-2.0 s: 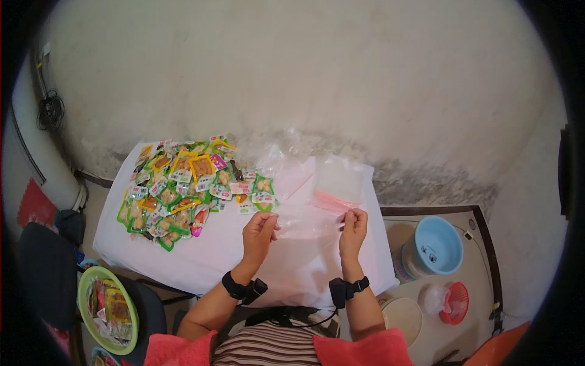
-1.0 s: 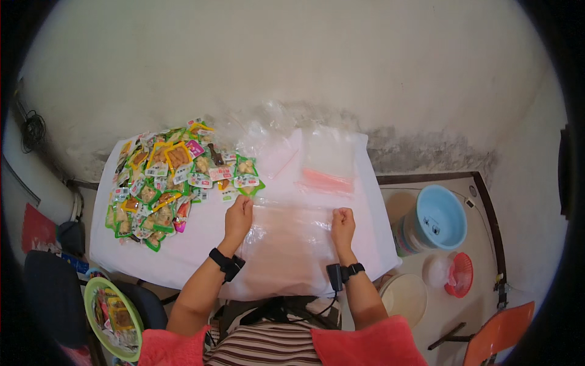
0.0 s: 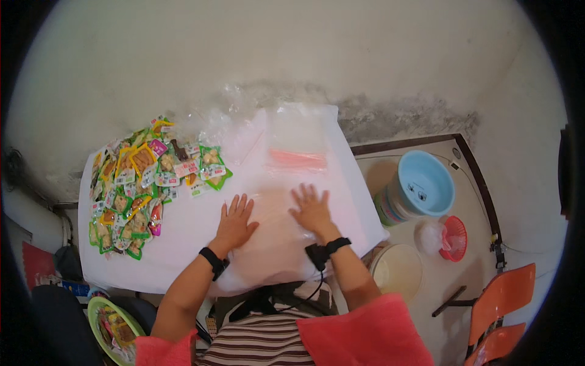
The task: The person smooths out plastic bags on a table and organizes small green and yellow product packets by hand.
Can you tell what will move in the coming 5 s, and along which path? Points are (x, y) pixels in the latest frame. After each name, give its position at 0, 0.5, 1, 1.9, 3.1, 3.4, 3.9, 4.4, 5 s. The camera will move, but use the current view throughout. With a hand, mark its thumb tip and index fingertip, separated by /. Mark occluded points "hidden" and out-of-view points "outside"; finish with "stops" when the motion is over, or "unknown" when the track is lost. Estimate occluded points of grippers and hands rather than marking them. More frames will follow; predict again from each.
clear zip plastic bag: (274, 227) (279, 224) (279, 225) (286, 225) (290, 216) stops
clear zip plastic bag: hidden hidden hidden hidden (173, 145) (218, 207) (215, 246) (222, 252) (199, 242)
left hand: (256, 225)/(251, 201) (257, 219)/(251, 195) (279, 237)/(276, 210) (281, 226)/(277, 200) (167, 154)/(165, 148) (195, 199)/(196, 193) (186, 214)/(179, 198) (199, 269)/(190, 265) (158, 227)/(152, 224)
right hand: (292, 208)/(295, 192) (317, 222)/(323, 212) (321, 219)/(326, 213) (293, 215)/(295, 193) (311, 194)/(316, 177) (234, 197)/(238, 181) (254, 231)/(260, 228) (217, 221)/(225, 219) (223, 205)/(229, 188)

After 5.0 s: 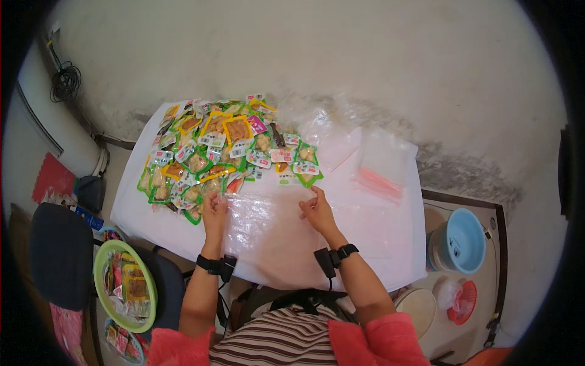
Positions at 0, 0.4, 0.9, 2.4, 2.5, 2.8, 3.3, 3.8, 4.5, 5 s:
clear zip plastic bag: (263, 229) (271, 238) (272, 235) (270, 237) (271, 237) (272, 232) (381, 227) (361, 242) (366, 232) (365, 234)
left hand: (225, 200)/(219, 194) (232, 224)/(219, 204) (226, 224)/(217, 206) (241, 233)/(233, 217) (235, 233)/(229, 219) (228, 233)/(236, 217) (341, 223)/(353, 194) (322, 230)/(325, 211) (337, 238)/(337, 214) (338, 238)/(339, 214)
right hand: (302, 202)/(311, 188) (307, 210)/(316, 192) (309, 237)/(315, 214) (276, 232)/(281, 207) (274, 232)/(279, 206) (290, 219)/(306, 195) (368, 216)/(352, 203) (385, 226)/(394, 213) (361, 226)/(368, 208) (375, 221)/(387, 206)

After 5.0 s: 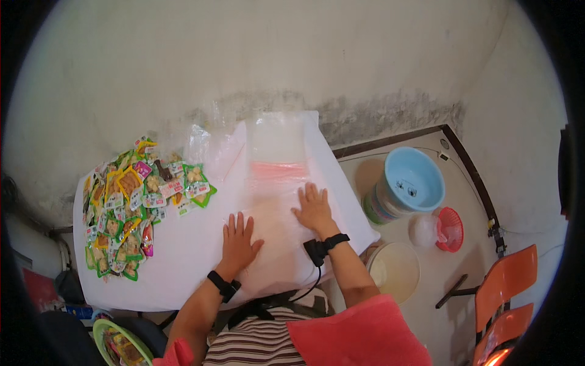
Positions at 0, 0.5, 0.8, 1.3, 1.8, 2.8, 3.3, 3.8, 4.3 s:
clear zip plastic bag: (221, 156) (221, 156) (221, 156) (221, 156) (222, 157) (192, 260) (190, 258) (202, 264) (217, 268)
left hand: (261, 240)/(250, 217) (258, 239)/(247, 216) (262, 240)/(251, 214) (278, 241)/(268, 215) (237, 193)/(227, 179) (168, 281)/(169, 280) (194, 238)/(189, 223) (203, 237)/(202, 235) (185, 257)/(183, 255)
right hand: (292, 207)/(299, 187) (283, 238)/(290, 217) (298, 228)/(304, 207) (283, 222)/(284, 199) (296, 220)/(298, 200) (219, 245)/(225, 220) (222, 245)/(221, 214) (218, 223)/(218, 219) (242, 232)/(243, 234)

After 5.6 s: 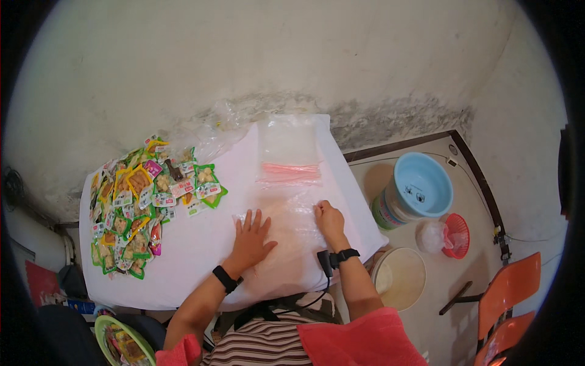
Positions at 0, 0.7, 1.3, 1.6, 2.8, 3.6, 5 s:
clear zip plastic bag: (282, 238) (281, 232) (284, 236) (283, 240) (282, 238) (270, 243) (291, 116)
left hand: (273, 242)/(267, 218) (275, 244)/(266, 219) (286, 250)/(284, 224) (286, 255)/(283, 228) (260, 225)/(252, 204) (233, 246)/(228, 239) (267, 126)/(259, 114)
right hand: (317, 206)/(320, 206) (281, 219)/(286, 196) (272, 232)/(280, 212) (299, 236)/(311, 215) (291, 219)/(295, 197) (298, 177)/(288, 162) (310, 134)/(326, 112)

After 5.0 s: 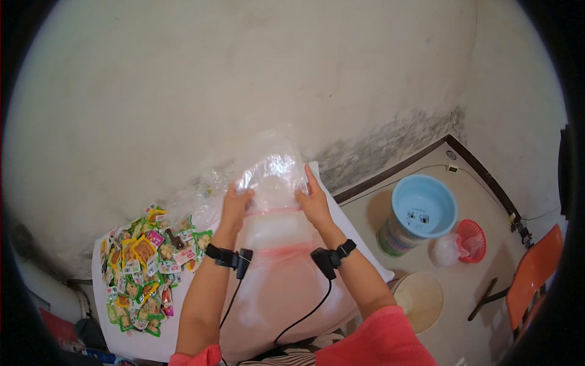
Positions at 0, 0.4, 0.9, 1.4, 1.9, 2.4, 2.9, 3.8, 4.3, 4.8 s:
clear zip plastic bag: (272, 178) (274, 219) (279, 220) (276, 221) (280, 220) (278, 220) (277, 213) stops
clear zip plastic bag: hidden hidden hidden hidden hidden (217, 191) (212, 192) (238, 286) (243, 302) (256, 291)
left hand: (252, 190)/(245, 178) (260, 230)/(249, 220) (267, 218)/(265, 201) (278, 221)/(273, 201) (267, 213)/(252, 197) (264, 226)/(248, 213) (227, 191)/(223, 186) (205, 295)/(200, 280) (205, 300)/(198, 281) (225, 302)/(208, 293)
right hand: (295, 190)/(308, 165) (301, 226)/(299, 213) (300, 225)/(300, 210) unknown

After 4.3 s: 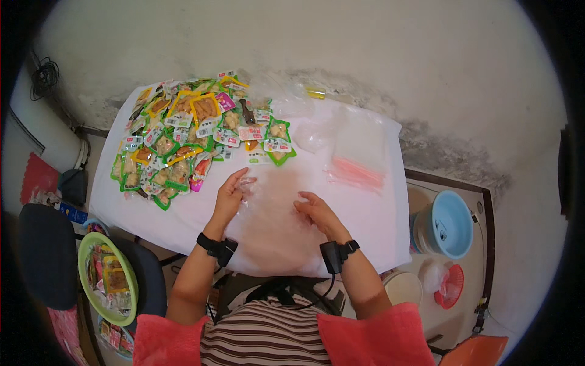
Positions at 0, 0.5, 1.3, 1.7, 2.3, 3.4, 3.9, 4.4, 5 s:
clear zip plastic bag: (272, 210) (290, 206) (297, 221) (295, 218) (297, 226) (295, 222) (297, 231) stops
clear zip plastic bag: (313, 137) (313, 137) (313, 137) (313, 137) (313, 137) (313, 137) (318, 123) (300, 174) (303, 207)
left hand: (241, 190)/(247, 166) (259, 202)/(245, 185) (262, 218)/(263, 212) (286, 209)/(285, 184) (283, 229)/(277, 196) (299, 195)/(300, 165) (311, 109)/(310, 108) (277, 160)/(283, 162) (285, 203)/(282, 188)
right hand: (296, 202)/(298, 194) (334, 197)/(336, 197) (338, 208)/(344, 199) (336, 209)/(344, 199) (311, 244)/(322, 217) (325, 233)/(341, 210) (324, 233)/(337, 213) (319, 182)/(326, 164) (325, 217)/(327, 210)

